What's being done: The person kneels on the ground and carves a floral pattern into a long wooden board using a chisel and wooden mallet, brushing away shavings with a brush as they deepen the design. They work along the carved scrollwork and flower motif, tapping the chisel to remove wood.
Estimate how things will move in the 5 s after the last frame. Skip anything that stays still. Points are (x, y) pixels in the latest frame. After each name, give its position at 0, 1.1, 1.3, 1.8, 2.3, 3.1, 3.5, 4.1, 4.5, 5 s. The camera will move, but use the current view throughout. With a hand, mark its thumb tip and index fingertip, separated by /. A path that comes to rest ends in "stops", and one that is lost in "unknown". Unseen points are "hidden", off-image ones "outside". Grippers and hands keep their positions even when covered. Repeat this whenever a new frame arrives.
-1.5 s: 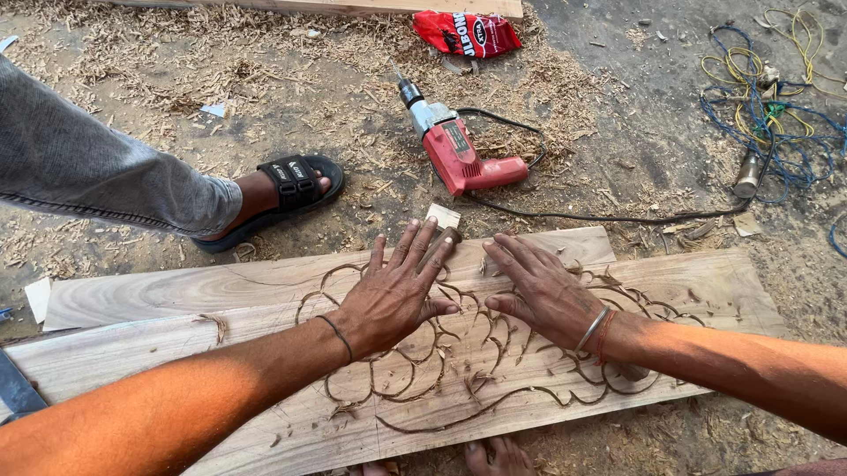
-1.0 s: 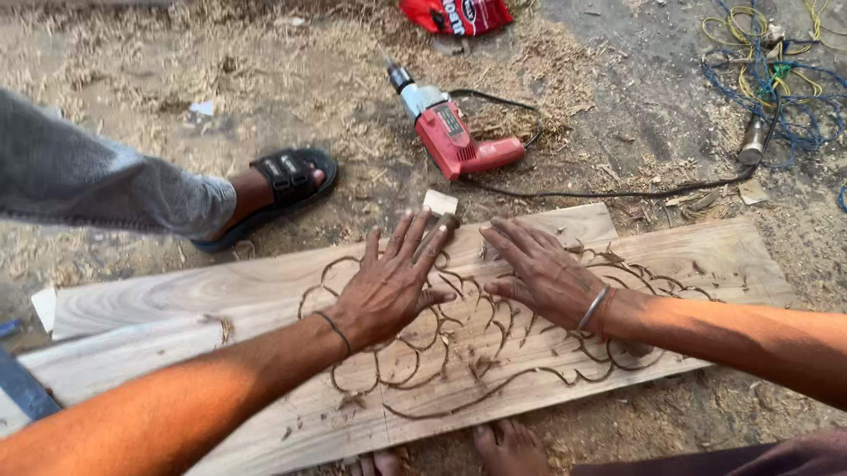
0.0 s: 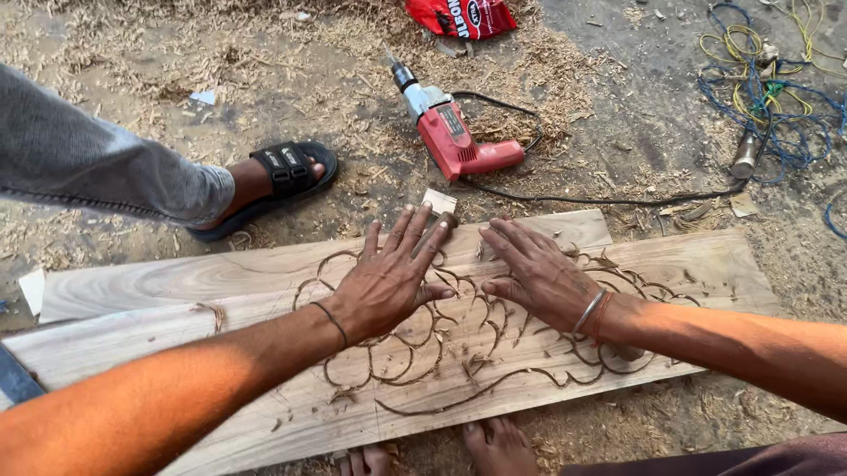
wooden-handled chisel: (433, 237) (433, 237) (433, 237) hidden hidden (406, 203) (418, 222) (412, 221) (419, 225) (434, 224)
dark wooden mallet: (573, 301) (573, 301) (573, 301) (573, 301) (573, 301) (554, 272) (551, 271) (548, 269) (548, 269) (561, 198)
left hand: (453, 293)/(443, 220) (446, 295)/(440, 224) (443, 297)/(441, 224) (458, 272)/(452, 197) (468, 263)/(464, 196) (417, 172)/(403, 167) (395, 192)/(407, 191) (409, 178)/(401, 182) (419, 184)/(409, 185) (449, 185)/(440, 189)
right hand: (485, 290)/(486, 227) (497, 292)/(497, 239) (487, 285)/(487, 224) (471, 439)/(486, 426) (462, 442)/(484, 434) (474, 452)/(496, 452) (475, 456)/(498, 455) (476, 447)/(492, 442) (474, 459)/(496, 451) (489, 464)/(496, 455)

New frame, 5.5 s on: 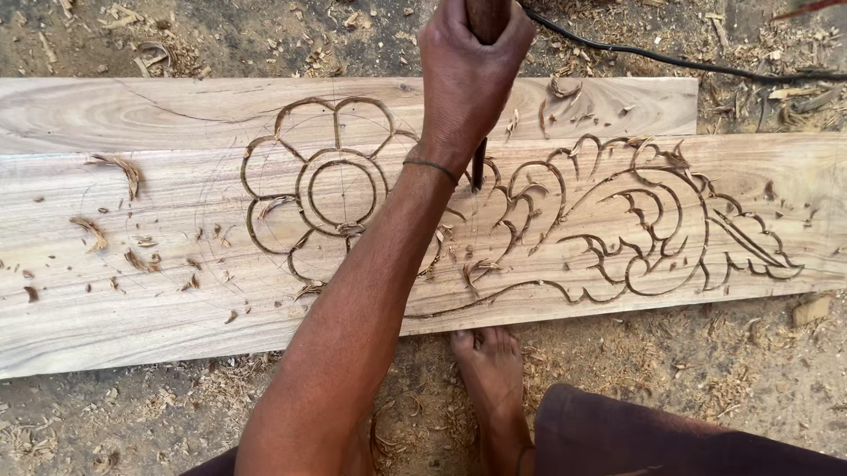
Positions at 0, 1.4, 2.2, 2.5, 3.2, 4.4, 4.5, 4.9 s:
wooden-handled chisel: (483, 82) (500, 83) (516, 92) (519, 103) (523, 116) (528, 152) (529, 146) (525, 158)
dark wooden mallet: hidden (819, 16) outside (773, 61) (799, 81) (657, 54) (670, 35) (685, 27)
left hand: (518, 14)/(498, 22) (542, 31)/(525, 11) (565, 56)/(549, 14) (565, 66)/(553, 33) (571, 86)/(559, 61) (584, 125)/(576, 95) (582, 125)/(577, 93) (577, 139)/(569, 113)
right hand: (472, 351)/(461, 334) (463, 344)/(455, 328) (462, 345)/(451, 323) (460, 345)/(447, 322) (466, 345)/(450, 324) (651, 119)/outside (676, 113)/outside (679, 93)/outside

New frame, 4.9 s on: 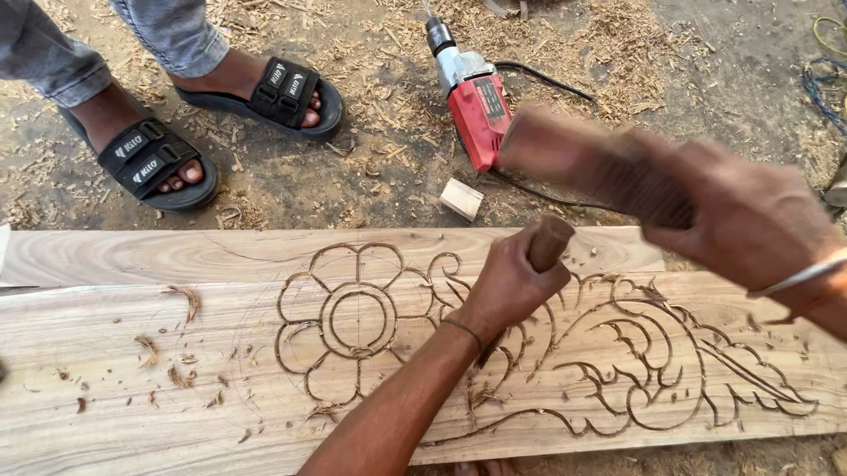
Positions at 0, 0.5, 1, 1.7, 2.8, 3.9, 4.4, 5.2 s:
wooden-handled chisel: (521, 288) (523, 296) (515, 300) (508, 317) (510, 325) (512, 338) (518, 335) (529, 344)
dark wooden mallet: (638, 188) (708, 158) (612, 233) (606, 262) (617, 277) (624, 302) (674, 291) (767, 296)
left hand: (564, 272)/(556, 251) (570, 281)/(559, 258) (559, 285)/(546, 272) (552, 304)/(542, 293) (553, 316)/(535, 310) (557, 335)/(545, 323) (562, 338)/(554, 324) (574, 348)/(564, 337)
right hand: (644, 236)/(629, 148) (659, 195)/(737, 104) (622, 275)/(606, 180) (623, 297)/(613, 210) (625, 324)/(627, 221) (634, 348)/(644, 252) (670, 325)/(697, 241) (716, 328)/(780, 256)

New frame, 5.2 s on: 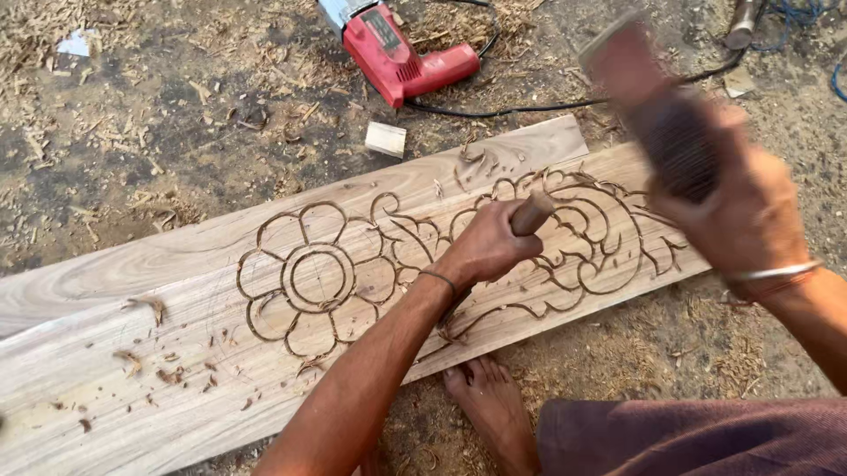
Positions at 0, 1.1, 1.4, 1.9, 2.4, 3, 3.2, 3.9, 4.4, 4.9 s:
wooden-handled chisel: (492, 258) (488, 269) (465, 266) (337, 170) (331, 165) (337, 160) (338, 160) (389, 149) (403, 140) (392, 142)
dark wooden mallet: (678, 148) (694, 179) (644, 230) (551, 273) (565, 274) (564, 272) (565, 273) (559, 88) (528, 26) hidden
left hand: (532, 248)/(522, 241) (532, 265)/(523, 253) (506, 250)/(501, 234) (332, 113)/(326, 126) (326, 111)/(330, 139) (342, 106)/(346, 134) (345, 107)/(348, 134) (415, 103)/(405, 99) (426, 101)/(413, 101) (410, 98)/(402, 100)
right hand: (644, 191)/(680, 107) (636, 226)/(692, 148) (612, 261)/(651, 185) (528, 284)/(547, 229) (542, 290)/(564, 242) (543, 288)/(563, 241) (546, 291)/(564, 244) (529, 163)/(546, 69) (483, 405)/(477, 379) (479, 409)/(482, 381)

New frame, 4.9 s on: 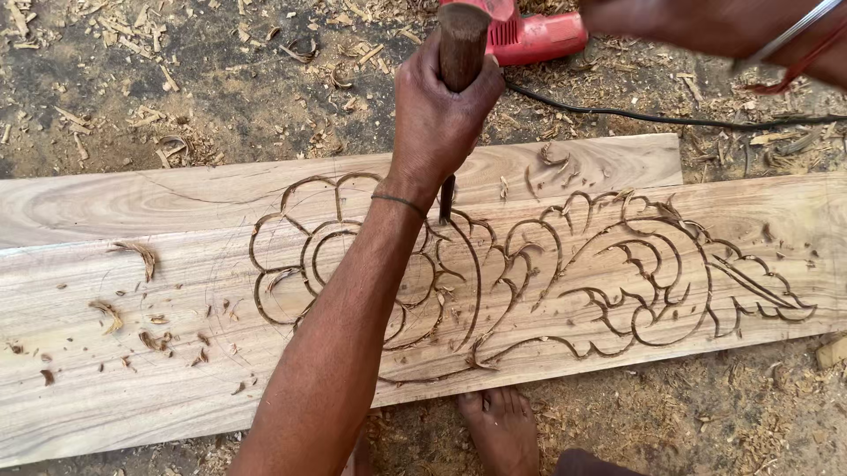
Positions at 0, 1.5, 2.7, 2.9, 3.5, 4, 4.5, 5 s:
wooden-handled chisel: (455, 116) (415, 126) (418, 135) (419, 136) (433, 133) (456, 132) (438, 139) (446, 147)
dark wooden mallet: hidden hidden hidden hidden (486, 19) (522, 14) (515, 12) (508, 10)
left hand: (492, 68)/(480, 67) (427, 62)/(415, 68) (431, 72)/(418, 87) (433, 74)/(414, 84) (451, 78)/(439, 86) (479, 69)/(463, 78) (461, 82)/(446, 93) (471, 97)/(457, 102)
right hand: (464, 405)/(472, 377) (465, 412)/(465, 384) (462, 404)/(474, 374) (461, 411)/(471, 380) (466, 392)/(495, 375) (476, 389)/(510, 375) (467, 396)/(499, 381) (462, 396)/(489, 375)

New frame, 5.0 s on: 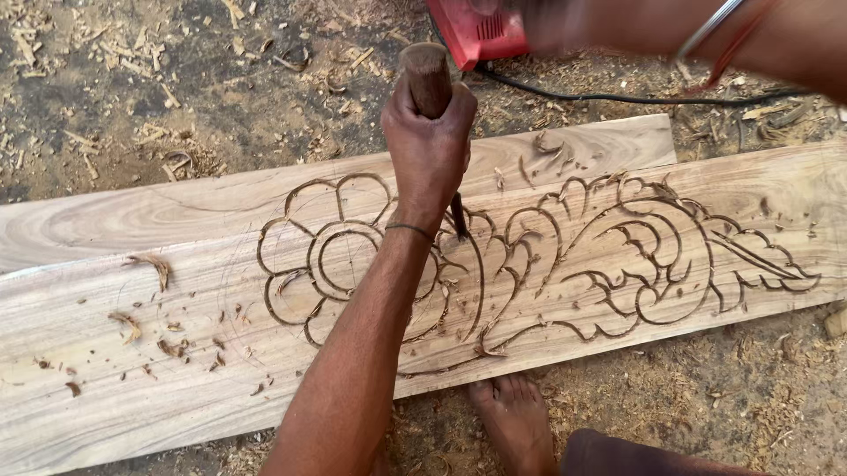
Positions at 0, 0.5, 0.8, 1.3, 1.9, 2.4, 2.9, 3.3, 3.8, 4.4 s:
wooden-handled chisel: (442, 143) (443, 149) (451, 149) (453, 157) (467, 161) (479, 167) (486, 175) (491, 181) (494, 189) (502, 197)
dark wooden mallet: (495, 5) (488, 4) (510, 27) (524, 34) (540, 42) (559, 57) (578, 71) (583, 80) (644, 49) (603, 103)
left hand: (463, 92)/(450, 99) (464, 96)/(450, 103) (474, 102)/(461, 108) (475, 107)/(461, 114) (495, 118)/(481, 118) (516, 124)/(499, 127) (523, 138)/(506, 140) (528, 149)/(513, 150) (536, 158)/(518, 160) (543, 169)/(525, 166)
right hand: (476, 389)/(502, 368) (474, 383)/(497, 362) (471, 384)/(498, 365) (470, 389)/(496, 374) (469, 395)/(479, 369) (461, 391)/(493, 375) (465, 382)/(490, 371) (462, 382)/(487, 368) (458, 384)/(487, 373) (458, 377)/(484, 362)

